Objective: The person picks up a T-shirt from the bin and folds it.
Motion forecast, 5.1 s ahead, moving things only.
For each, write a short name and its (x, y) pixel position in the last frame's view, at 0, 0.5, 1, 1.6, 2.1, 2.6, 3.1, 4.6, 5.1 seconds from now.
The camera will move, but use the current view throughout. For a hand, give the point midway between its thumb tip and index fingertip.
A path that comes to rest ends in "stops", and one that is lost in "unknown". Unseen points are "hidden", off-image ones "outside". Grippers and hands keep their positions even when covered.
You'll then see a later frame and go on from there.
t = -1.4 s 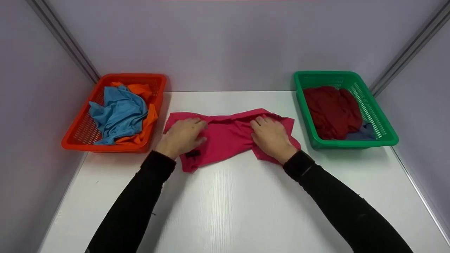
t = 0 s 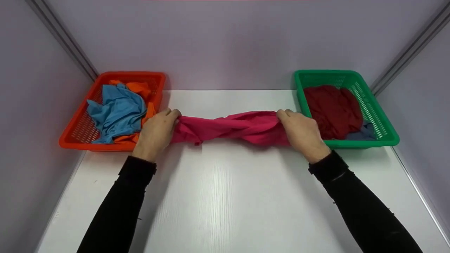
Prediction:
pink T-shirt: (229, 128) (231, 133) (231, 128) (227, 137) (233, 140) (236, 134) (236, 126) (234, 143) (232, 146)
left hand: (178, 119) (197, 151) unknown
right hand: (283, 124) (272, 141) (278, 125) (293, 123) (262, 152) (261, 150) (261, 141) unknown

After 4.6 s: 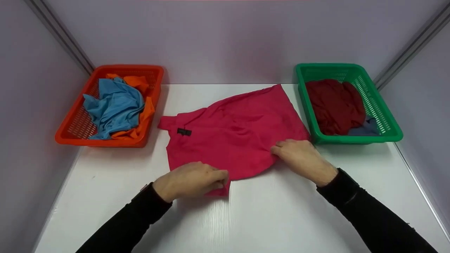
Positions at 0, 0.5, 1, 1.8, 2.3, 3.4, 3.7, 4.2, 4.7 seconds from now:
pink T-shirt: (233, 138) (232, 142) (230, 138) (229, 137) (227, 139) (230, 147) (230, 148) (231, 150) (228, 156)
left hand: (221, 190) (217, 172) (205, 150) (201, 147) (206, 154) (215, 171) (205, 130) (198, 122) (197, 128)

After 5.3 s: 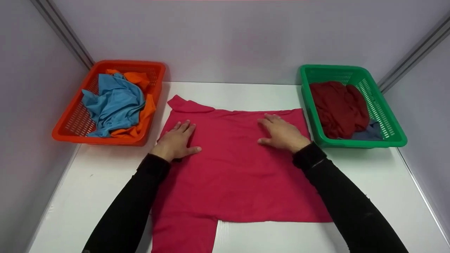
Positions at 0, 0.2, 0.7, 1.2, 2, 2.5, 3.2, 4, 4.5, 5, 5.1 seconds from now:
pink T-shirt: (231, 167) (230, 167) (231, 167) (232, 167) (232, 167) (233, 166) (231, 167) (229, 153) (229, 142) stops
left hand: (196, 137) (196, 136) (189, 107) (186, 99) (200, 97) (206, 115) (205, 145) (204, 134) (205, 125) (204, 132) (203, 136)
right hand: (258, 133) (267, 129) (268, 129) (268, 129) (268, 129) (268, 129) (256, 144) (250, 133) (250, 125) (253, 132) (256, 138)

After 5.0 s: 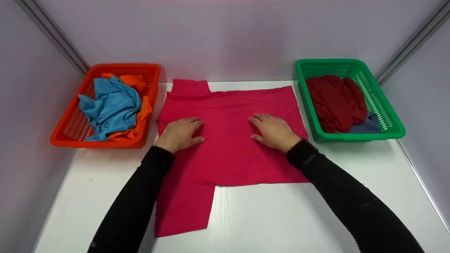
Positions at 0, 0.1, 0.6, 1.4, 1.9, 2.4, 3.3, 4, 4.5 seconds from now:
left hand: (201, 131) (200, 135) (189, 172) (180, 196) (176, 170) (171, 159) (177, 138) (192, 154) (181, 138)
right hand: (250, 130) (254, 136) (279, 164) (289, 176) (294, 163) (297, 159) (286, 141) (275, 149) (276, 149)

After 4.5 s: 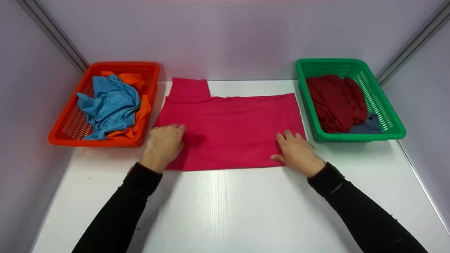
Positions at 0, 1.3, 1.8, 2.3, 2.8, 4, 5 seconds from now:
pink T-shirt: (227, 131) (228, 131) (227, 144) (227, 152) (227, 153) (229, 166) (231, 166)
left hand: (180, 138) (205, 138) (204, 152) (202, 145) (201, 141) (197, 146) (192, 114)
right hand: (276, 149) (260, 138) (261, 151) (263, 146) (261, 141) (260, 153) (277, 123)

